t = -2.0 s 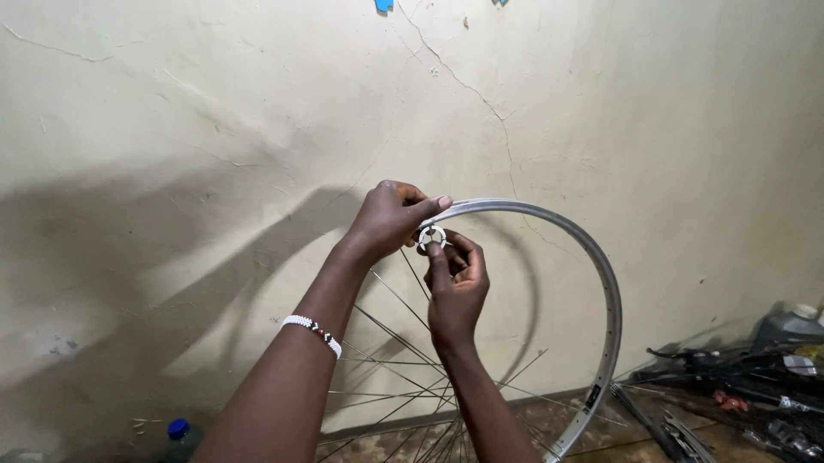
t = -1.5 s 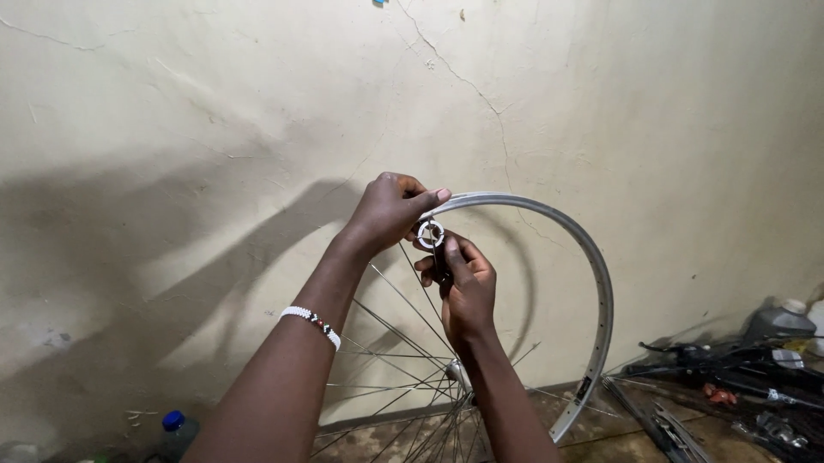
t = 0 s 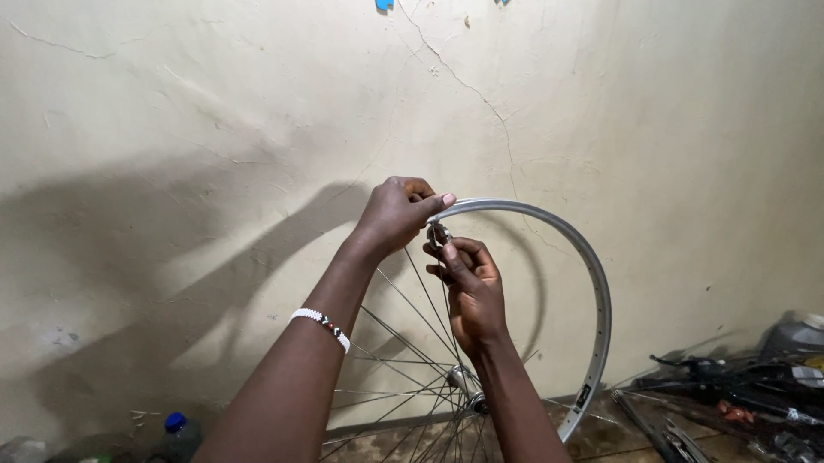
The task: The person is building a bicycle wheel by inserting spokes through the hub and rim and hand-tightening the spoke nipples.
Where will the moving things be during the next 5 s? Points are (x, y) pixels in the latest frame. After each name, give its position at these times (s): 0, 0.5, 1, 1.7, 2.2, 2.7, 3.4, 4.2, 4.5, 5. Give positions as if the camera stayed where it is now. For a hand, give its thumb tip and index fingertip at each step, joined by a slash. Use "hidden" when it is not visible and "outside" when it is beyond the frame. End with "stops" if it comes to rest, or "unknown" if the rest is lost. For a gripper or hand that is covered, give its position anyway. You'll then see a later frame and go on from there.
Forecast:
silver spoked bicycle wheel: (458, 378) (461, 375) (462, 379) (462, 373) (461, 372) (461, 374) (476, 374) (475, 369) stops
round metal spoke wrench: (438, 234) (440, 233) (445, 233) (441, 233) (443, 231) (438, 234) (459, 234) (466, 228) stops
left hand: (450, 201)/(440, 209) (456, 200)/(445, 209) (461, 201)/(448, 210) (456, 200)/(447, 207) (459, 202)/(446, 212) (455, 199)/(445, 209) (476, 203)/(465, 208) (483, 198)/(470, 207) stops
right hand: (450, 246)/(450, 243) (441, 249)/(445, 243) (438, 242)/(464, 230) (454, 229)/(453, 235) (430, 235)/(446, 233) (454, 228)/(440, 236) (445, 235)/(459, 235) (449, 233)/(469, 230) (477, 229)/(461, 231) (447, 229)/(467, 227)

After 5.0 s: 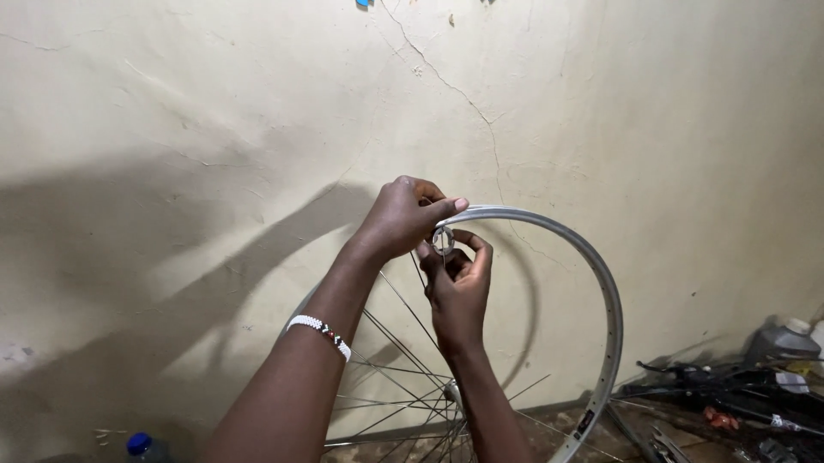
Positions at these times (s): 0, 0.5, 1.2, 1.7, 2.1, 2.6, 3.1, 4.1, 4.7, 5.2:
silver spoked bicycle wheel: (455, 391) (454, 396) (465, 397) (475, 401) (481, 404) (476, 411) (476, 419) (440, 419) (435, 410) (445, 406)
round metal spoke wrench: (443, 239) (449, 248) hidden hidden (481, 189) hidden hidden hidden hidden hidden
left hand: (462, 211)/(450, 218) (460, 210)/(450, 216) (467, 220)/(460, 195) (451, 246)/(461, 136) (451, 234)/(464, 132) (470, 233)/(452, 162) (390, 280)/(387, 255) (414, 246)/(439, 215) (399, 246)/(406, 210) (447, 230)/(450, 199)
right hand: (425, 243)/(446, 240) (465, 243)/(440, 250) (547, 208)/(518, 234) (446, 209)/(448, 202) (461, 222)/(462, 221) (453, 195)/(444, 200) (494, 170)/(494, 182) (481, 287)/(479, 290) (506, 323)/(502, 326) (477, 272)/(473, 278)

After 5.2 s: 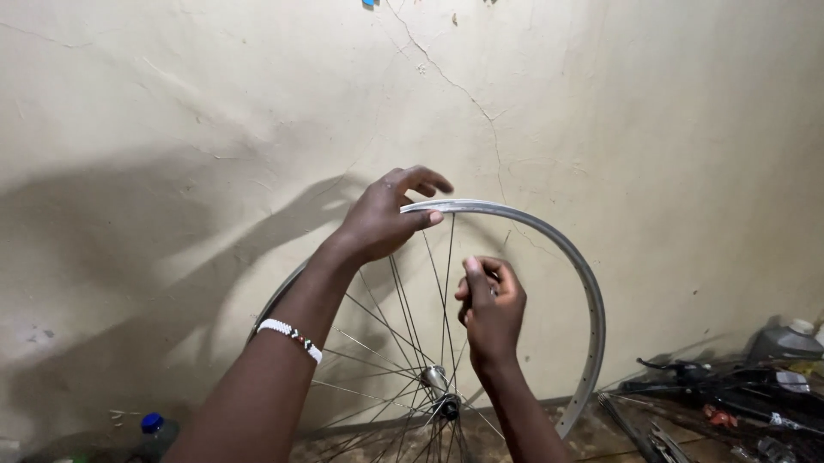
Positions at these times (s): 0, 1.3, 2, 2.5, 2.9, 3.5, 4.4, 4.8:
round metal spoke wrench: hidden (480, 247) (454, 250) hidden hidden hidden hidden hidden
left hand: (442, 220)/(446, 191) (441, 209)/(438, 208) (378, 202)/(367, 201) (387, 195)/(381, 195) (443, 220)/(442, 216) (436, 221)/(425, 216) (438, 224)/(439, 217) (450, 226)/(449, 220)
right hand: (471, 261)/(467, 267) (454, 218)/(456, 219) (423, 222)/(426, 218) (469, 222)/(446, 223) (453, 203)/(440, 222) (482, 117)/(479, 122) (428, 170)/(416, 183) (439, 171)/(426, 181)

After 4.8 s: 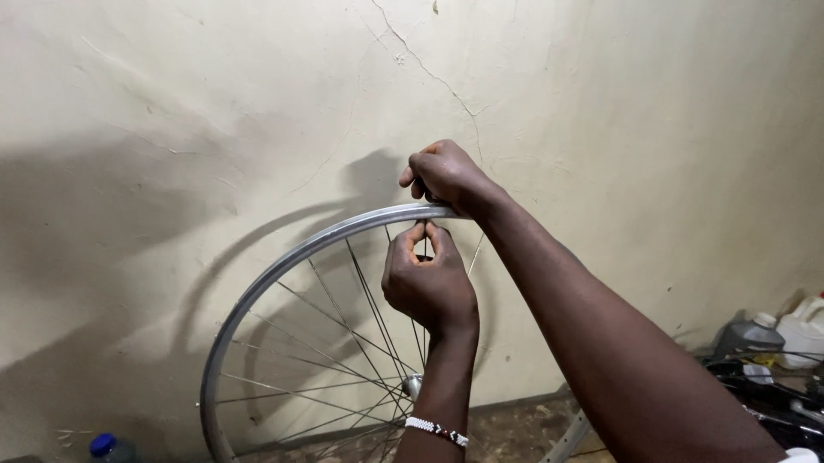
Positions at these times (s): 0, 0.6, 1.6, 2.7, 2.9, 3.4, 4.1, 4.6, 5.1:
silver spoked bicycle wheel: (416, 390) (417, 394) (421, 396) (416, 394) (412, 398) (409, 399) (406, 407) stops
left hand: (428, 234)/(426, 228) (422, 235)/(421, 231) (403, 218)/(391, 220) (431, 235)/(439, 202) (422, 248)/(429, 217) (422, 258)/(423, 241) (416, 258)/(414, 245) (418, 258)/(416, 243) (424, 244)/(423, 238)
right hand: (416, 173)/(402, 184) (422, 171)/(407, 183) (424, 172)/(411, 184) (438, 159)/(424, 165) (439, 155)/(424, 161) (461, 133)/(442, 133) (453, 249)/(447, 240) (441, 241)/(433, 229) (429, 226)/(431, 221)

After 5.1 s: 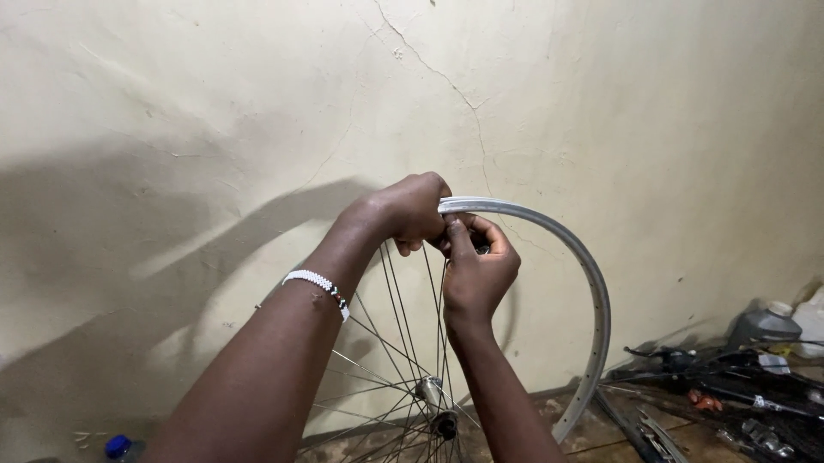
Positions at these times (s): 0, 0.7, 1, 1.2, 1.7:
silver spoked bicycle wheel: (434, 399) (430, 394) (424, 392) (418, 394) (412, 397)
round metal spoke wrench: (482, 248) (474, 242) (466, 242) (461, 243) (447, 243)
left hand: (444, 238)/(442, 231) (434, 250)/(439, 235) (429, 248)/(433, 230) (417, 249)/(423, 231) (404, 248)/(412, 231)
right hand: (449, 219)/(451, 214) (438, 215)/(443, 215) (434, 215)/(427, 215) (434, 219)/(423, 221) (418, 218)/(418, 219)

